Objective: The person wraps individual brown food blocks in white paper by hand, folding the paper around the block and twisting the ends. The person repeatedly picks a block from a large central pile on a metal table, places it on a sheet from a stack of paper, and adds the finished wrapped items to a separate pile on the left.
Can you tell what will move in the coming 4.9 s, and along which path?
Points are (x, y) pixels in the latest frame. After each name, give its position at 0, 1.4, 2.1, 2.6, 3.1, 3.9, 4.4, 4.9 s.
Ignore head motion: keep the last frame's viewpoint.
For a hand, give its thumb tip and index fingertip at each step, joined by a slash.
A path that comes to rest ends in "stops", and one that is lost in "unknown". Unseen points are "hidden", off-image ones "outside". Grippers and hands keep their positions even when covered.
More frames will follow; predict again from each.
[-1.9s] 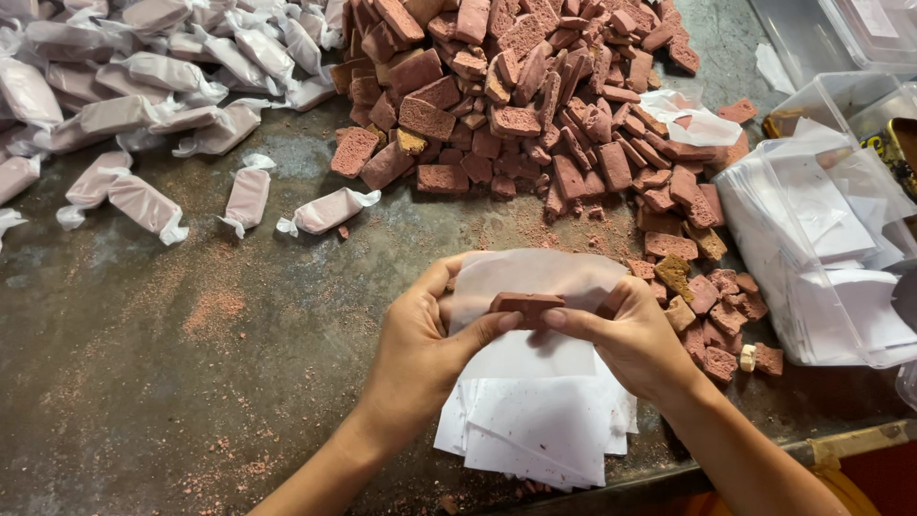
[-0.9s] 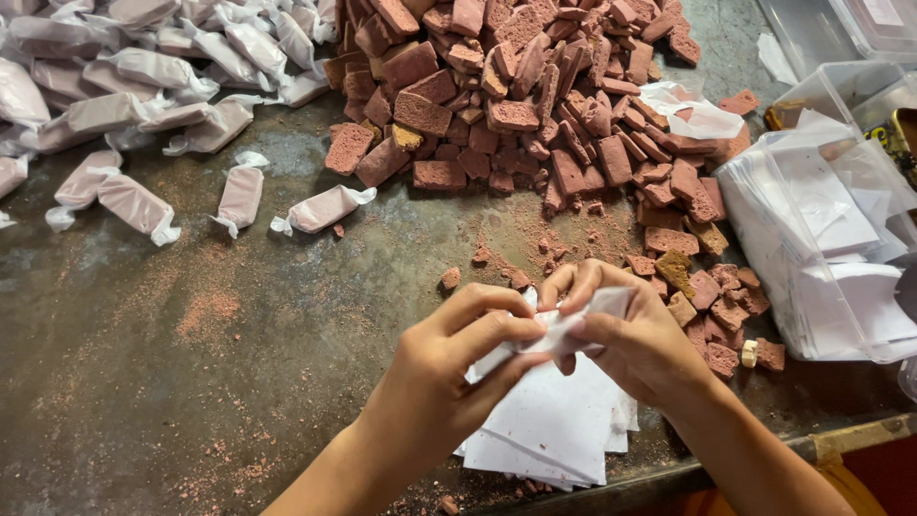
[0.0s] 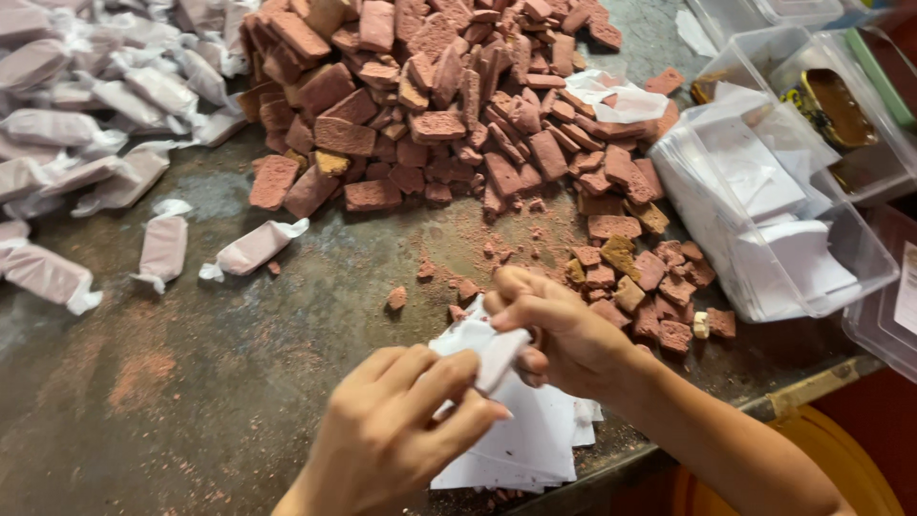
brown food block: hidden (476, 325) (499, 309) (463, 323) (477, 335) (497, 307) (449, 331) (474, 347)
white wrapping paper sheet: hidden (456, 309) (395, 274) (463, 294) (492, 322) (500, 304) (462, 321) (489, 334)
left hand: (511, 416)/(476, 408) (432, 322)/(435, 296) (343, 291)/(369, 283) (458, 337)/(467, 315) (445, 328)/(471, 337) (375, 307)/(356, 241) (446, 330)/(407, 350) (464, 350)/(464, 331)
right hand: (493, 325)/(526, 308) (493, 322)/(499, 307) (511, 311)/(513, 298) (487, 336)/(504, 285) (501, 341)/(488, 328) (515, 313)/(499, 310) (464, 379)/(481, 334) (504, 327)/(495, 316)

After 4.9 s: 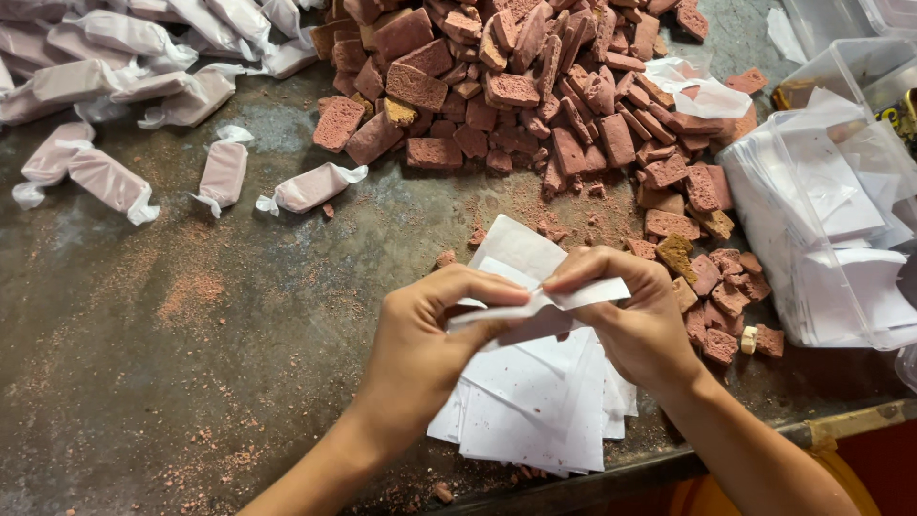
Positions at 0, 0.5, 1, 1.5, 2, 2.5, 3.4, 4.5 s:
brown food block: (533, 318) (540, 299) (554, 342) hidden hidden hidden hidden hidden
white wrapping paper sheet: (536, 311) (540, 299) (553, 342) (169, 28) stops
brown food block: hidden hidden hidden hidden (572, 188) (595, 217) (524, 295) (530, 321)
white wrapping paper sheet: (516, 251) (516, 251) (516, 251) (516, 251) (517, 281) (476, 279) (519, 305) (534, 329)
left hand: (524, 319)/(527, 300) (526, 341)/(527, 276) (571, 403)/(527, 395) (507, 311)/(448, 230) (462, 262)/(475, 248) (441, 254)/(435, 259) (483, 276)/(483, 311) (528, 334)/(529, 302)
right hand: (568, 303)/(556, 291) (576, 275)/(576, 273) (537, 310)/(561, 290) (544, 280)/(545, 267) (571, 216)/(583, 207) (606, 228)/(601, 215) (546, 312)/(532, 290) (568, 305)/(571, 304)

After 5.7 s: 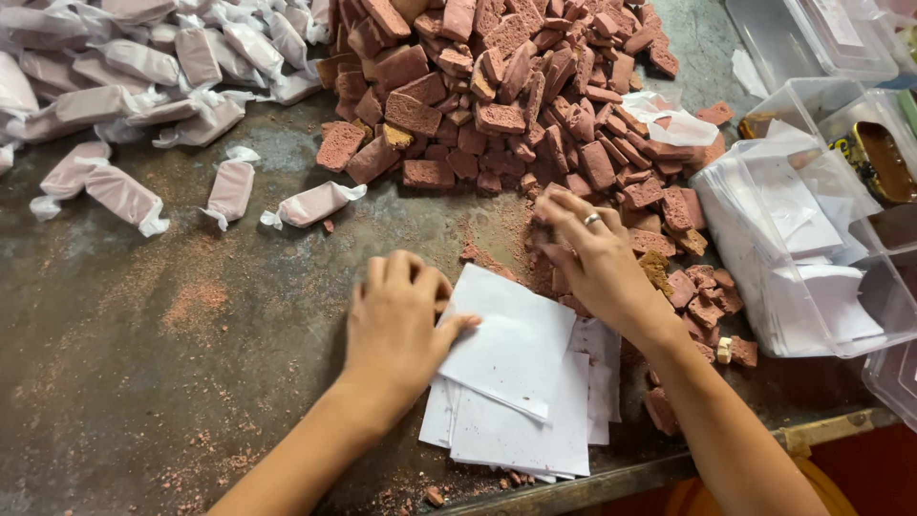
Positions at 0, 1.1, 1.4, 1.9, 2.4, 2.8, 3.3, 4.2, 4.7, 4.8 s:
brown food block: (552, 205) (512, 303) (515, 306) (513, 298) (506, 294) (518, 318) (517, 319) (731, 344) stops
white wrapping paper sheet: (504, 337) (513, 294) (513, 305) (513, 284) (511, 290) (518, 304) (498, 285) (474, 260) (420, 225) (409, 227)
left hand: (472, 326)/(441, 298) (496, 293)/(477, 260) (500, 302)/(478, 260) (507, 301)/(482, 308) (490, 291)/(469, 255) (508, 309)/(503, 300) (459, 269)/(461, 261) (437, 255)/(445, 263) (373, 218)/(373, 217) (364, 220)/(359, 220)
right hand: (548, 249)/(538, 203) (543, 294)/(538, 286) (537, 304)/(533, 320) (611, 326)/(532, 229) (537, 339)/(558, 291) (561, 273)/(578, 285) (533, 318)/(545, 315) (727, 256)/(732, 248) (484, 353)/(471, 326) (419, 407)/(387, 375)

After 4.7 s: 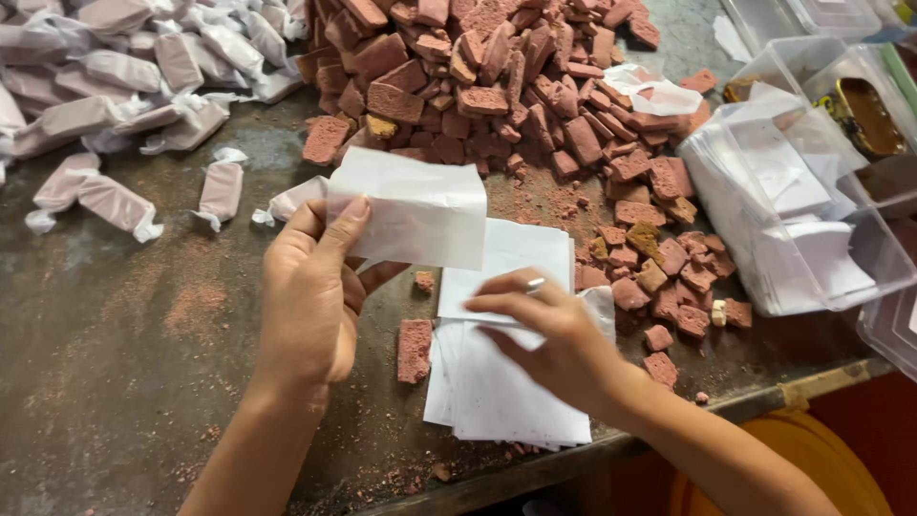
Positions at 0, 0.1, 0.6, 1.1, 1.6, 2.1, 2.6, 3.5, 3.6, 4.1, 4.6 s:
white wrapping paper sheet: (408, 211) (400, 214) (438, 233) (478, 303) (475, 301) (503, 278) (536, 264) (541, 264) (544, 264) (557, 259) (531, 306)
brown food block: hidden hidden hidden (522, 284) (480, 298) (512, 283) (541, 271) (531, 279) (536, 280) (551, 273) (528, 308)
left hand: (359, 205)/(360, 204) (351, 208)/(346, 208) (420, 248)/(414, 245) (460, 270)/(461, 280) (479, 316)/(445, 262) (491, 295)/(457, 228) (464, 296)/(459, 219) (430, 251)/(396, 230) (487, 280)/(407, 203) (472, 279)/(440, 297) (521, 324)/(524, 290)
right hand: (480, 331)/(466, 306) (422, 390)/(387, 360) (694, 229)/(700, 210) (540, 281)/(529, 256) (577, 288)/(519, 214) (541, 271)/(527, 290) (563, 274)/(547, 268) (555, 280)/(581, 186) (558, 279)/(584, 181) (574, 270)/(584, 178) (550, 285)/(546, 284)

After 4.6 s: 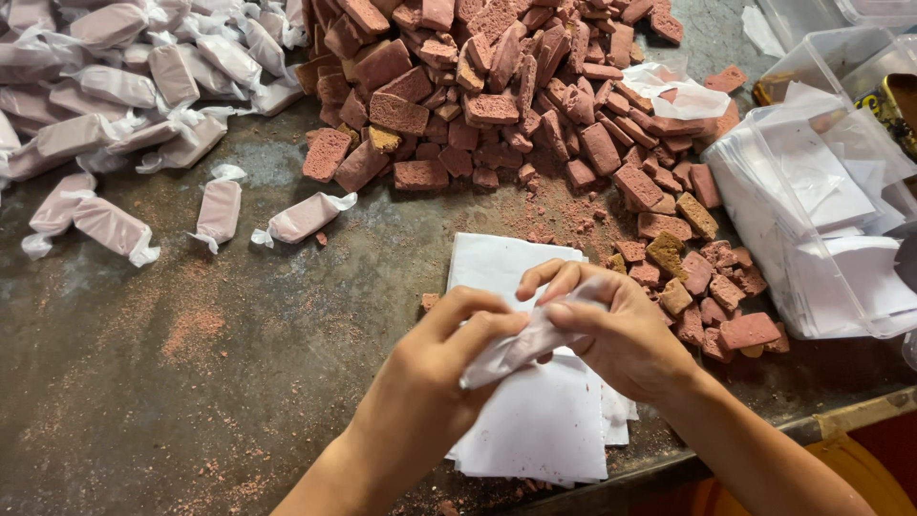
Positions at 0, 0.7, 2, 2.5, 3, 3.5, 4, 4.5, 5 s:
brown food block: (636, 186) (636, 186) (645, 168) (615, 195) (606, 195) (519, 320) (530, 320) (539, 326) (533, 312)
white wrapping paper sheet: (502, 268) (502, 268) (525, 328) (512, 338) (513, 334) (484, 295) (521, 305) (524, 315) (524, 306)
left hand: (522, 359)/(525, 323) (488, 311)/(480, 357) (472, 304)/(466, 300) (478, 312)/(448, 275) (455, 303)/(451, 293) (494, 319)/(470, 248) (505, 327)/(481, 268) (506, 323)/(501, 282) (504, 319)/(505, 292)
right hand: (555, 313)/(550, 311) (587, 314)/(591, 313) (650, 195)/(657, 165) (631, 206)/(640, 185) (630, 214)/(628, 185) (535, 334)/(557, 205) (645, 237)/(642, 217) (613, 292)/(522, 278) (558, 312)/(561, 314)

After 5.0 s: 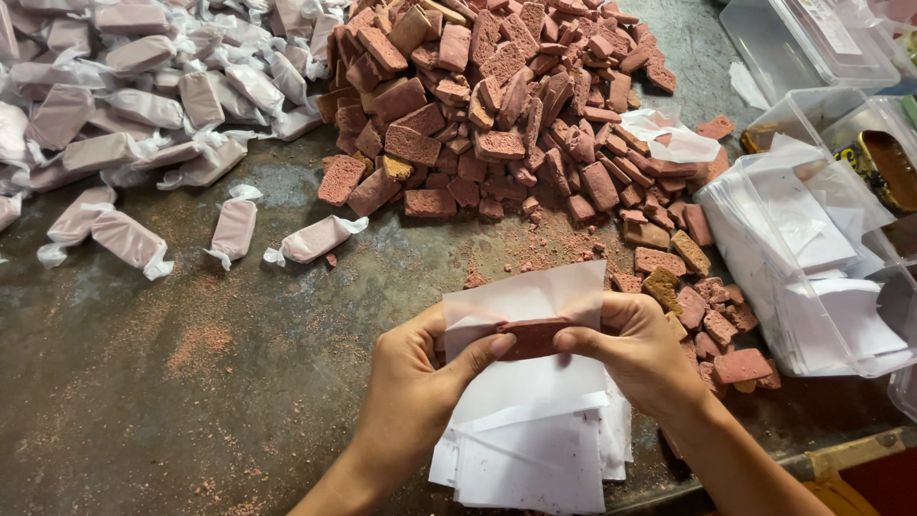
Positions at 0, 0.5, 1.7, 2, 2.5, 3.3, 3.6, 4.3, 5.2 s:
brown food block: (534, 338) (545, 326) (538, 341) (548, 352) hidden hidden hidden hidden hidden
white wrapping paper sheet: (526, 333) (543, 326) (532, 336) (548, 352) hidden hidden hidden hidden hidden
brown food block: hidden hidden hidden hidden hidden (591, 236) (517, 331) (507, 326) (541, 320)
white wrapping paper sheet: hidden hidden hidden (509, 321) (514, 358) (520, 365) (489, 296) (514, 314) (546, 327)
left hand: (508, 344)/(508, 318) (529, 378)/(537, 309) (525, 377)/(523, 317) (523, 364)/(497, 395) (497, 371)/(462, 328) (460, 323)/(458, 323) (478, 307)/(468, 304) (495, 338)/(469, 278) (438, 300)/(442, 252)
right hand: (558, 339)/(561, 341) (575, 329)/(555, 323) (571, 308)/(586, 314) (578, 334)/(605, 327) (525, 342)/(533, 339) (611, 255)/(611, 228) (539, 332)/(536, 319) (578, 339)/(545, 270) (564, 327)/(560, 342)

